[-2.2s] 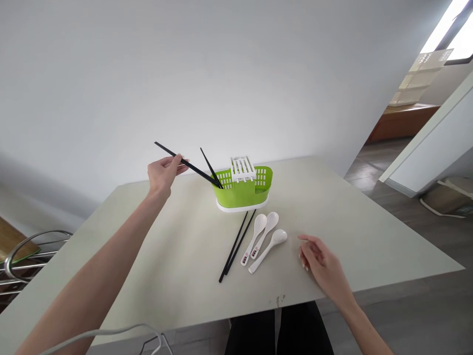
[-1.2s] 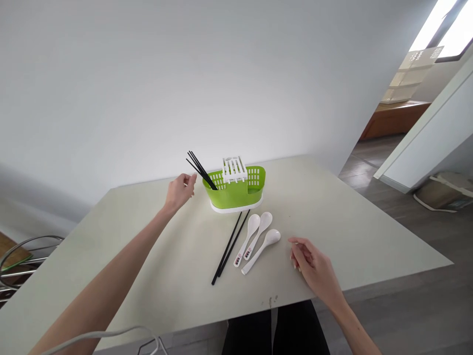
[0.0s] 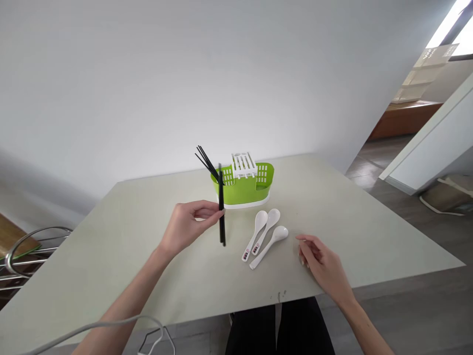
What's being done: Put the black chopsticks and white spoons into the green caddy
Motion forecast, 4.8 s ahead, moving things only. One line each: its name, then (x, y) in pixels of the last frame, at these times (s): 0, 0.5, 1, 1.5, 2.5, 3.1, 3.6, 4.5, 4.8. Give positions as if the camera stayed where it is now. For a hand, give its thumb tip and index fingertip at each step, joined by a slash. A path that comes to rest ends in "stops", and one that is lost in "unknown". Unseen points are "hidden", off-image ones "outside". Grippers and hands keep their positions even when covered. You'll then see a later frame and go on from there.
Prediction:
pair of black chopsticks: (222, 205) (219, 238) (226, 255) (219, 245) (203, 224) (183, 162) (204, 166) (211, 169) hidden
left hand: (223, 213)/(220, 214) (212, 232)/(214, 234) (224, 253)/(225, 249) (222, 248)/(222, 247) (195, 216)/(196, 218) (180, 157)/(176, 161) (210, 164)/(205, 170) (194, 175)/(195, 185) (176, 200)/(179, 208)
right hand: (301, 241)/(296, 241) (277, 244)/(257, 235) (266, 241)/(249, 239) (259, 260)/(252, 273) (282, 250)/(271, 242) (305, 231)/(297, 229) (305, 229)/(297, 228) (304, 228)/(297, 228) (300, 232)/(297, 229)

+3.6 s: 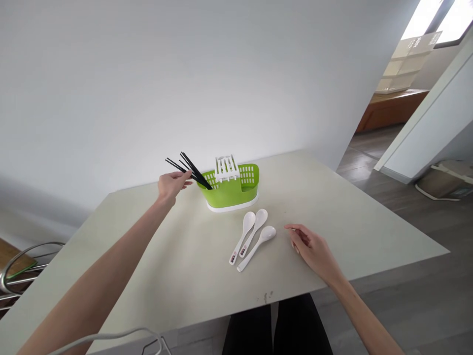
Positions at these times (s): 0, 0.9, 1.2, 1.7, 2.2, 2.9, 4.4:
white soup spoon: (257, 247) (257, 247) (257, 247) (248, 249) (251, 256) (231, 210) (192, 190)
left hand: (194, 171)/(189, 177) (180, 183)/(183, 192) (163, 210)/(167, 217) (152, 219)/(159, 225) (157, 221)/(164, 229) (157, 222)/(165, 231) (162, 224)/(168, 234)
right hand: (290, 230)/(284, 229) (288, 230)/(284, 229) (285, 233)/(284, 229) (275, 243)/(266, 232) (276, 247)/(266, 243) (252, 210)/(251, 215) (197, 197)/(201, 202)

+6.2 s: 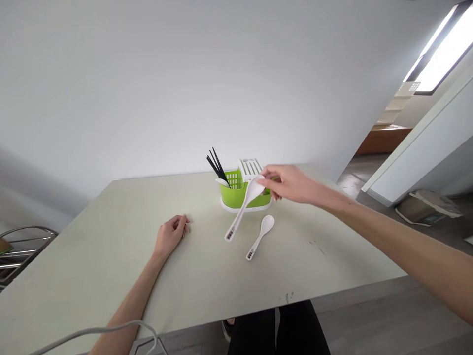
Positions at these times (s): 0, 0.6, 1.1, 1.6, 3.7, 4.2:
white soup spoon: (245, 205) (237, 174) (234, 183) (235, 188) stops
white soup spoon: (262, 236) (262, 236) (262, 236) (262, 236) hidden (226, 180)
right hand: (257, 182)/(261, 186) (245, 162)/(245, 165) (244, 177)/(237, 180) (241, 191)/(235, 188) unknown

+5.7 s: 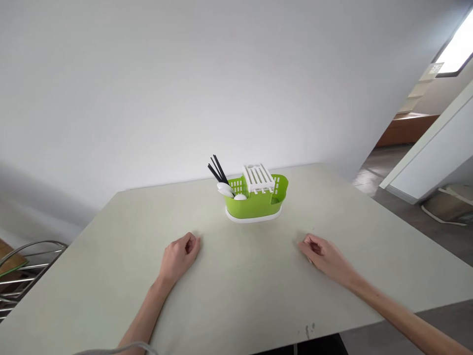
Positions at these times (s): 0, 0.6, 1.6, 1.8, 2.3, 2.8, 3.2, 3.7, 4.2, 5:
green cutlery caddy: (255, 199) (255, 199) (262, 196) (272, 192) (299, 181) (306, 176) stops
bundle of black chopsticks: (220, 173) (220, 173) (227, 168) (238, 165) (269, 154) (276, 151) stops
white soup spoon: (225, 192) (225, 192) (233, 189) (245, 184) hidden hidden hidden hidden hidden hidden
white soup spoon: (240, 197) (240, 197) (250, 191) (262, 187) (291, 173) (297, 171) stops
white soup spoon: (225, 188) (225, 188) (234, 184) (246, 179) (276, 167) (283, 164) stops
left hand: (198, 240)/(190, 251) (200, 238)/(189, 249) (200, 238)/(189, 250) (199, 239)/(188, 249) (197, 240)/(187, 250) (196, 240)/(186, 250) (196, 240)/(187, 250) (210, 215)/(199, 227) (220, 214)/(208, 225) (219, 234)/(204, 249)
right hand: (298, 242)/(311, 254) (274, 219)/(277, 195) (280, 216)/(279, 195) (289, 212)/(289, 192) (315, 200)/(316, 182) (314, 201)/(322, 182) (281, 215)/(283, 206) (272, 215)/(273, 205) stops

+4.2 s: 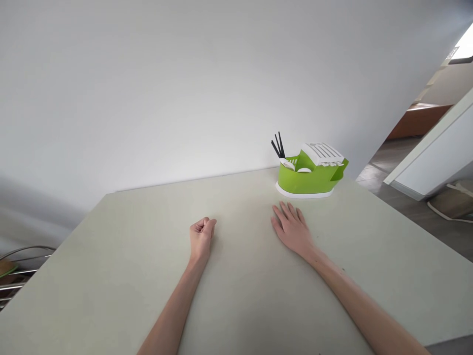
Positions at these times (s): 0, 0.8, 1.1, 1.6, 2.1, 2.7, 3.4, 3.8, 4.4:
green cutlery caddy: (311, 176) (311, 176) (311, 176) (311, 176) (311, 176) (309, 178) (306, 186) (288, 198) (258, 215)
left hand: (214, 221)/(202, 233) (212, 246)/(196, 263) (213, 249)/(196, 265) (210, 236)/(194, 249) (214, 223)/(200, 231) (220, 233)/(208, 239) (220, 247)/(206, 258) (211, 276)/(192, 296) (199, 312)/(178, 345)
right hand: (274, 219)/(274, 207) (275, 220)/(274, 209) (275, 221)/(273, 210) (275, 221)/(273, 210) (278, 218)/(278, 206) (313, 197)/(329, 178) (311, 205)/(311, 204) (297, 220)/(296, 218) (274, 238)/(271, 238)

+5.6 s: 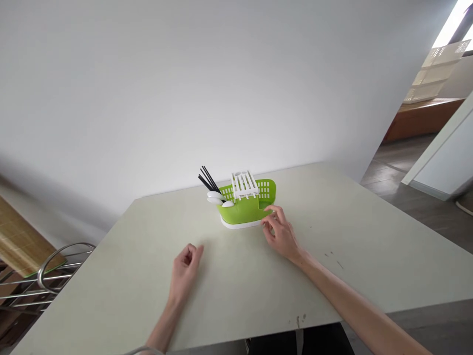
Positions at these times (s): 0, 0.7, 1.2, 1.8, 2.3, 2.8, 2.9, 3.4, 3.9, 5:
bundle of black chopsticks: (211, 181) (215, 182) (207, 182) (141, 169) (137, 264) (141, 279) (142, 282) (152, 273) (150, 272) (147, 264)
left hand: (202, 245)/(193, 263) (211, 164)/(210, 170) (198, 158)/(193, 169) (117, 137)/(94, 147) (162, 215)/(146, 218) unknown
right hand: (266, 226)/(262, 228) (267, 230)/(263, 236) stops

